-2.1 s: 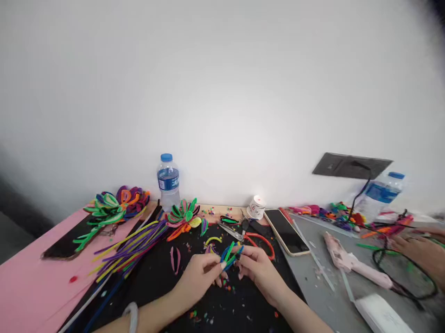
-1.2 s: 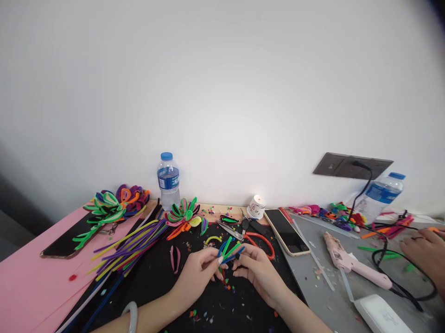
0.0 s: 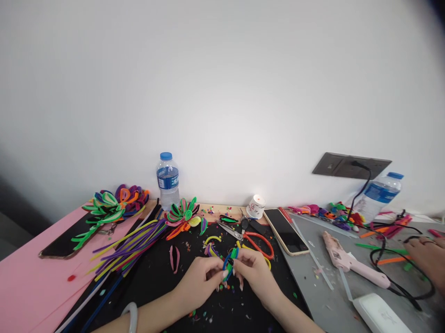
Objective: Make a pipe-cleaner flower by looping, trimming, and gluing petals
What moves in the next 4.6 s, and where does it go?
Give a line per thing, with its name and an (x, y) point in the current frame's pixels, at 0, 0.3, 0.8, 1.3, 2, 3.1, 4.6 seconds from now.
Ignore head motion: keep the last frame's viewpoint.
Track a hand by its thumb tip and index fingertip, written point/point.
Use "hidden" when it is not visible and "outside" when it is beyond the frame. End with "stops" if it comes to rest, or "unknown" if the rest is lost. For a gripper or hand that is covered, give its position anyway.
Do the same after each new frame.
blue and green pipe-cleaner petal: (229, 263) (228, 265) (227, 265) (228, 268) (226, 271) (226, 271) (229, 261)
left hand: (228, 272)/(224, 284) (224, 263)/(223, 281) (225, 262)/(224, 281) (227, 267)/(224, 286) (225, 264)/(226, 285) (225, 263)/(227, 278) (224, 264)/(232, 257)
right hand: (230, 260)/(234, 272) (229, 261)/(231, 270) (229, 261)/(230, 269) (230, 261)/(231, 268) (227, 264)/(233, 267) (228, 265)/(231, 266) (234, 255)/(234, 256)

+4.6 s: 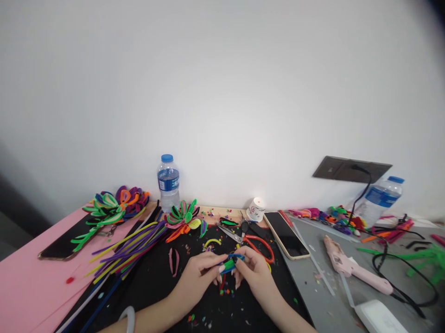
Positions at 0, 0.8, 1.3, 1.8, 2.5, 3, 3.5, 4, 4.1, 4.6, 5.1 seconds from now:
left hand: (224, 268)/(232, 260) (224, 264)/(225, 259) (223, 266)/(225, 255) (225, 268)/(227, 271) (224, 266)/(225, 269) (226, 268)/(226, 271) (226, 268)/(227, 264) (229, 275)/(232, 264) (230, 278)/(234, 277) (228, 269)/(230, 284) (227, 265)/(228, 273)
right hand: (234, 258)/(234, 259) (241, 249)/(242, 261) (240, 250)/(244, 258) (243, 248)/(245, 259) (243, 248)/(246, 259) (245, 246)/(248, 259) (244, 247)/(247, 256) (241, 249)/(245, 259) (236, 255)/(240, 263) (229, 266)/(232, 263) (232, 266)/(232, 257)

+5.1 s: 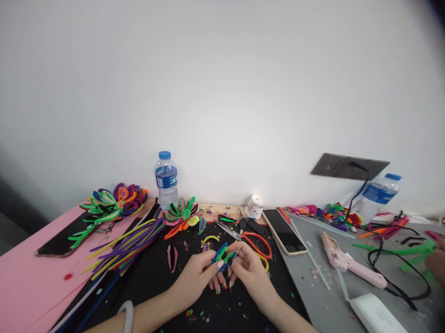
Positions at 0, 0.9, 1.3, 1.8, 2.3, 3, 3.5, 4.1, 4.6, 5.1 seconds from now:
blue and green pipe-cleaner petal: (223, 256) (226, 260) (226, 265) (231, 254) (229, 258) (227, 257) (226, 259) (227, 257) (225, 261) (222, 278)
left hand: (225, 261)/(226, 269) (224, 262)/(222, 284) (225, 268)/(219, 291) (226, 269)/(221, 280) (223, 262)/(222, 276) (221, 258)/(220, 269) (226, 265)/(224, 271) (224, 262)/(223, 270) (223, 265)/(228, 270) (227, 275)/(223, 295)
right hand: (230, 262)/(230, 253) (227, 261)/(230, 266) (229, 260)/(230, 264) (245, 242)/(246, 252) (239, 245)/(241, 256) (237, 248)/(240, 259) (236, 247)/(239, 257) (236, 247)/(240, 255) (234, 251)/(239, 259) (226, 269)/(232, 274)

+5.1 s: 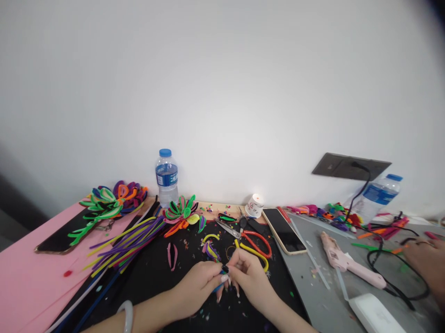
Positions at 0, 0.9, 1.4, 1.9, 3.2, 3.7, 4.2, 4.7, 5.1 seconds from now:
blue and green pipe-cleaner petal: (222, 277) (223, 276) (220, 257) (211, 245) (206, 239) stops
scissors with red and yellow handles: (243, 237) (243, 237) (243, 237) (242, 238) (239, 249) (236, 258) stops
left hand: (227, 274)/(223, 293) (226, 268)/(220, 295) (219, 254)/(213, 277) (212, 243)/(209, 260) (206, 238)/(204, 256) stops
right hand: (226, 268)/(232, 273) (228, 264)/(234, 278) (248, 251)/(243, 244) (259, 256)/(254, 245) (241, 266)/(245, 260) (240, 272)/(246, 271) (240, 272)/(250, 272) (238, 277)/(246, 267) (238, 278)/(244, 268)

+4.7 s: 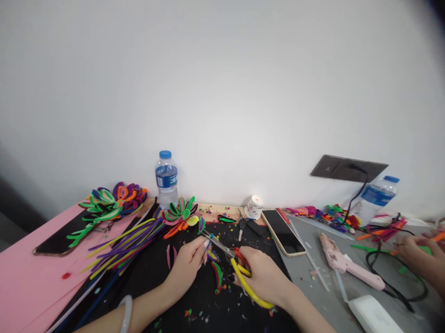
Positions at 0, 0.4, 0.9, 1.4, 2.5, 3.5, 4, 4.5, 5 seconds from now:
blue and green pipe-cleaner petal: (208, 242) (207, 241) (208, 243) (208, 247) (205, 244) (208, 240) (204, 239) (221, 265) (223, 264)
left hand: (208, 242)/(205, 260) (207, 241)/(204, 258) (209, 242)/(205, 260) (210, 240)/(208, 258) (215, 249)/(212, 240) (210, 238)/(210, 249) (209, 236)/(208, 245) (221, 262)/(224, 278) (221, 262)/(225, 271)
right hand: (238, 278)/(245, 268) (237, 279)/(243, 269) (238, 275)/(245, 273) (239, 275)/(247, 274) (241, 273)/(251, 274) (238, 272)/(248, 271) (241, 267)/(244, 256) (231, 260)/(236, 261) (231, 267)/(235, 267)

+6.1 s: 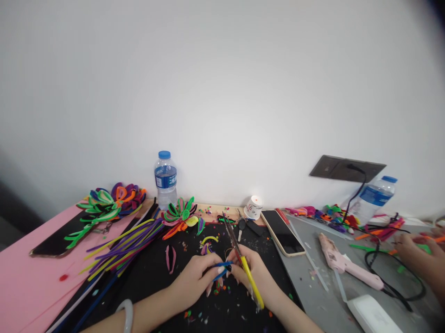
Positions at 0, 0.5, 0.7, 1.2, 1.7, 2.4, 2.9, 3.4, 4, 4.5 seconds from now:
left hand: (223, 267)/(225, 277) (221, 264)/(224, 266) (221, 264)/(224, 264) (221, 264)/(222, 270) (221, 264)/(224, 270) (222, 265)/(225, 280) (222, 266)/(222, 283) (222, 261)/(225, 277) (224, 263)/(226, 284) (222, 266)/(222, 287)

